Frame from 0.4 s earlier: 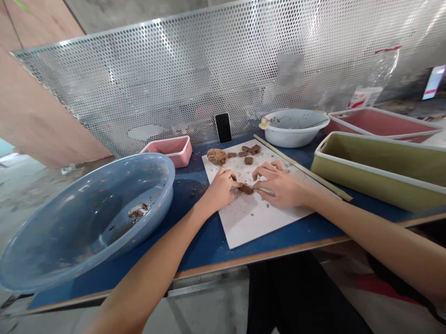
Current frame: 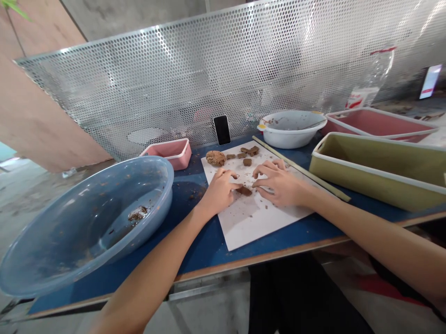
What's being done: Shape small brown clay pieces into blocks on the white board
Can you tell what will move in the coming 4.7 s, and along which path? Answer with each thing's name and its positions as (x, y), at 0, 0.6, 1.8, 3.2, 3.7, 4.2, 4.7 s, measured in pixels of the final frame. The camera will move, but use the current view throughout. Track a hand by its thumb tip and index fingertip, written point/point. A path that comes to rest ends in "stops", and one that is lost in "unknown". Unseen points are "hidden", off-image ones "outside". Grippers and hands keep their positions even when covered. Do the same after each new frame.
left hand: (228, 189)/(244, 190) (231, 191)/(248, 192) (216, 179)/(229, 170) (228, 192)/(246, 193) (226, 188)/(239, 196) stops
right hand: (257, 187)/(256, 192) (257, 186)/(256, 191) (253, 198)/(241, 194) (258, 194)/(254, 198) (259, 193)/(253, 196) (260, 192)/(253, 194) (258, 192)/(251, 191)

